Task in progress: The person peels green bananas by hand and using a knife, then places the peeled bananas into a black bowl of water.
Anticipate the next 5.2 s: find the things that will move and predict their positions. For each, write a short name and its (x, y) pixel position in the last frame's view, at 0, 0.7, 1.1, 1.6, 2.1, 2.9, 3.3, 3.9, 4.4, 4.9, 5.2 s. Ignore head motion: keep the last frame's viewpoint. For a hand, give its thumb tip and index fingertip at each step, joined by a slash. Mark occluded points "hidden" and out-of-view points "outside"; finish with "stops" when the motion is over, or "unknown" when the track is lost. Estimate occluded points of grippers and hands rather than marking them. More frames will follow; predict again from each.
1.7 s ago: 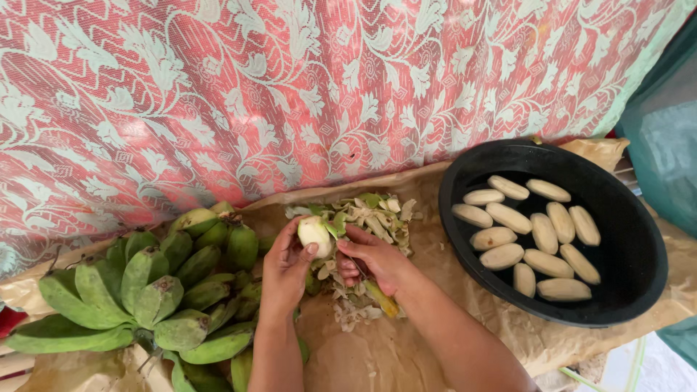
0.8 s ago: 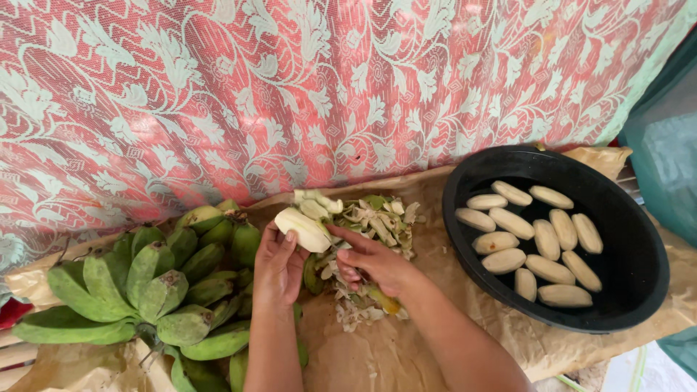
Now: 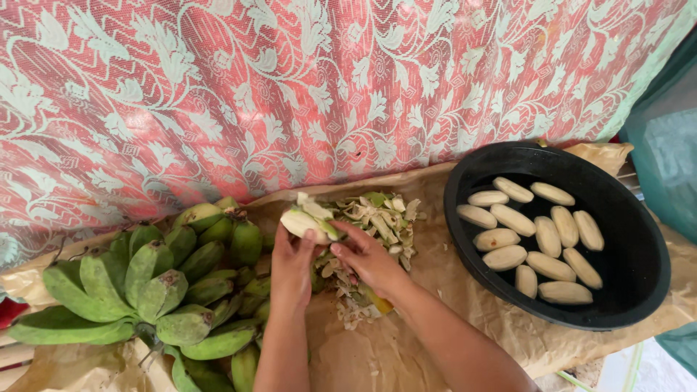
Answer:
peeled banana: (305, 226) (298, 228) (306, 232) (307, 234) (306, 231) (315, 234) (311, 234) (314, 237) (319, 240) stops
yellow-handled knife: (368, 287) (351, 252) (332, 258) (343, 252) (366, 281) (368, 281) (369, 281) (367, 287) (376, 280) (368, 288) (374, 282)
left hand: (312, 231)/(298, 209) (288, 229)/(293, 214) (295, 231)/(304, 225) (298, 231)/(307, 224) (304, 233)/(302, 217) (325, 244)/(303, 208) (313, 241)/(304, 210) (322, 247)/(305, 211) (325, 253)/(313, 213) (333, 257)/(318, 219) (332, 255)/(319, 215)
right hand: (332, 248)/(329, 225) (336, 259)/(338, 217) (324, 268)/(326, 226) (334, 261)/(325, 233) (335, 256)/(325, 233) (339, 248)/(328, 234) (337, 251)/(325, 233) (336, 253)/(324, 232) (346, 246)/(332, 234) (338, 247)/(329, 226) (346, 245)/(332, 225)

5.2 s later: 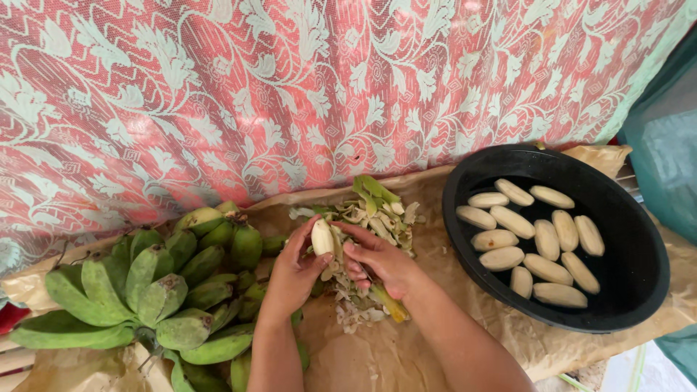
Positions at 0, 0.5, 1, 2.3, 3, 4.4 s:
peeled banana: (322, 238) (326, 243) (305, 230) (322, 244) (326, 256) (300, 240)
yellow-handled knife: (374, 283) (378, 276) (368, 287) (391, 247) (375, 251) (330, 269)
left hand: (332, 256)/(319, 217) (331, 264)/(330, 221) (301, 232)/(292, 214) (314, 243)/(318, 217) (316, 250)/(331, 230) (288, 235)/(290, 215)
right hand: (346, 247)/(332, 227) (352, 244)/(338, 230) (334, 256)/(329, 231) (368, 229)/(383, 193) (354, 240)/(346, 221) (323, 282)/(316, 233)

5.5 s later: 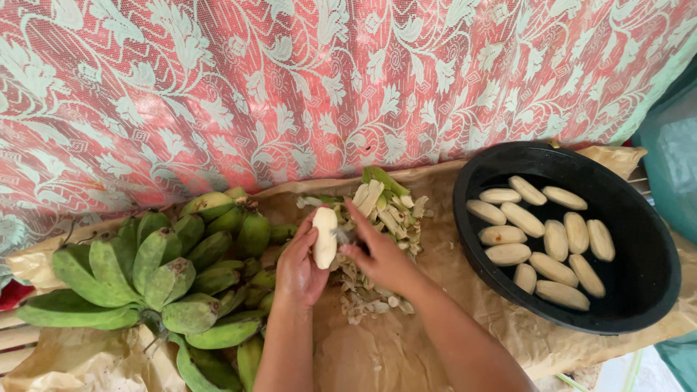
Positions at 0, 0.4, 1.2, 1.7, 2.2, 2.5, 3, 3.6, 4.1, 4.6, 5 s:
yellow-handled knife: (352, 241) (352, 239) (365, 230) (357, 255) (354, 248) (366, 232) (366, 229) (358, 237) (350, 248) (350, 243) (346, 262)
left hand: (312, 231)/(323, 209) (316, 231)/(327, 213) (324, 234)/(332, 217) (316, 228)/(320, 210) (322, 230)/(327, 213) (326, 230)/(335, 216) (326, 230)/(336, 216) (320, 229)/(330, 216) (320, 228)/(330, 216) (323, 233)/(329, 215) (324, 229)/(333, 211)
right hand: (343, 252)/(351, 199) (343, 252)/(354, 199) (352, 237)/(351, 196) (353, 269)/(350, 211) (349, 262)/(350, 208) (355, 243)/(350, 213) (358, 237)/(351, 213) (352, 249)/(348, 218) (345, 262)/(351, 209) (348, 256)/(351, 211) (342, 275)/(356, 212)

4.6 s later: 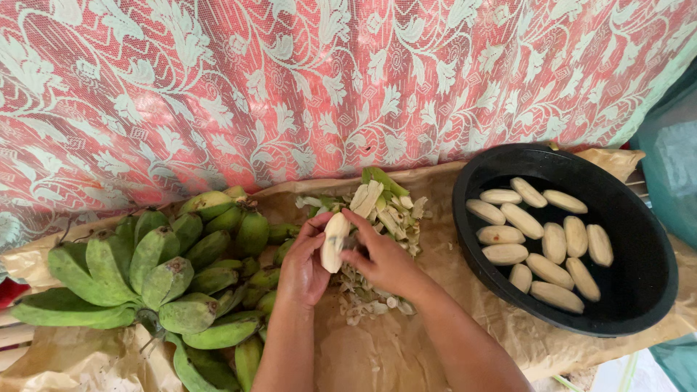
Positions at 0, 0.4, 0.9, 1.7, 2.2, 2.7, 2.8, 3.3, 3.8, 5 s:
yellow-handled knife: (350, 244) (345, 263) (350, 248) (346, 264) (367, 240) (393, 262) (371, 237) (349, 247) (366, 231) (360, 247)
right hand: (347, 257)/(350, 212) (341, 276)/(355, 213) (342, 258)/(352, 206) (339, 276)/(353, 213) (355, 250)/(353, 216) (373, 223)/(360, 210) (355, 246)/(359, 208) (340, 257)/(353, 207) (356, 242)/(351, 220) (353, 259)/(353, 218)

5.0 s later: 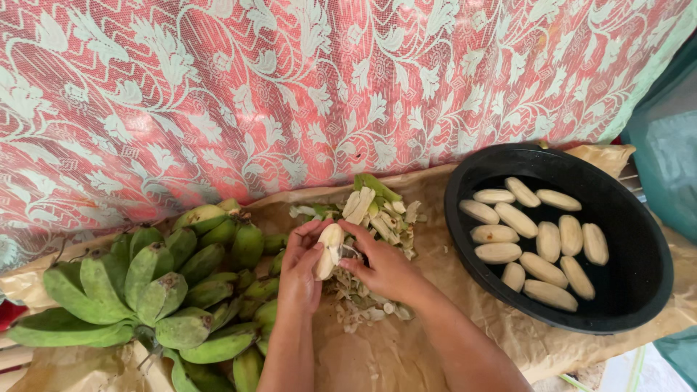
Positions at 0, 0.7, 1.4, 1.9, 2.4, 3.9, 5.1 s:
yellow-handled knife: (352, 254) (354, 260) (363, 252) (369, 240) (342, 269) (366, 235) (357, 263)
left hand: (320, 246)/(317, 223) (325, 261)/(320, 224) (326, 265)/(325, 226) (331, 270)/(330, 226) (308, 244)/(309, 216) (326, 256)/(336, 220) (329, 260)/(337, 219)
right hand: (345, 266)/(344, 224) (348, 273)/(346, 225) (353, 265)/(351, 234) (359, 250)/(353, 237) (335, 282)/(336, 222) (356, 245)/(351, 214) (354, 276)/(351, 220)

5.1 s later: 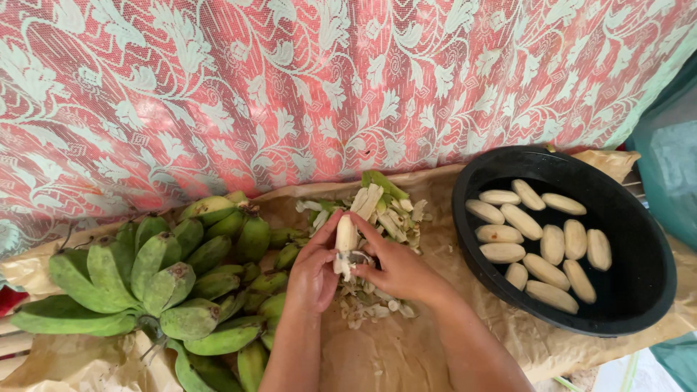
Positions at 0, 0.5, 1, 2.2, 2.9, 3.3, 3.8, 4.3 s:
peeled banana: (345, 242) (351, 247) (349, 244) (476, 228) stops
yellow-handled knife: (362, 259) (373, 240) (378, 234) (379, 228) (370, 238) (342, 252) (351, 233) (348, 207)
small bunch of yellow-green bananas: (232, 221) (232, 221) (232, 221) (225, 222) (251, 207) (271, 198) (288, 236) (247, 223)
single unpeeled yellow-green banana: hidden hidden hidden hidden (227, 211) (233, 200) (187, 225) (276, 215)
left hand: (333, 256)/(341, 215) (341, 265)/(351, 218) (341, 265)/(349, 216) (263, 247)/(243, 242) (216, 186)/(200, 194) (211, 181)/(224, 182) (185, 225)/(184, 206) (256, 200)/(279, 188)
right hand: (358, 272)/(357, 216) (365, 248)/(360, 213) (370, 246)/(358, 218) (369, 232)/(376, 220) (356, 240)/(361, 221) (302, 208)/(323, 173) (305, 218)/(306, 198) (320, 162)/(329, 159)

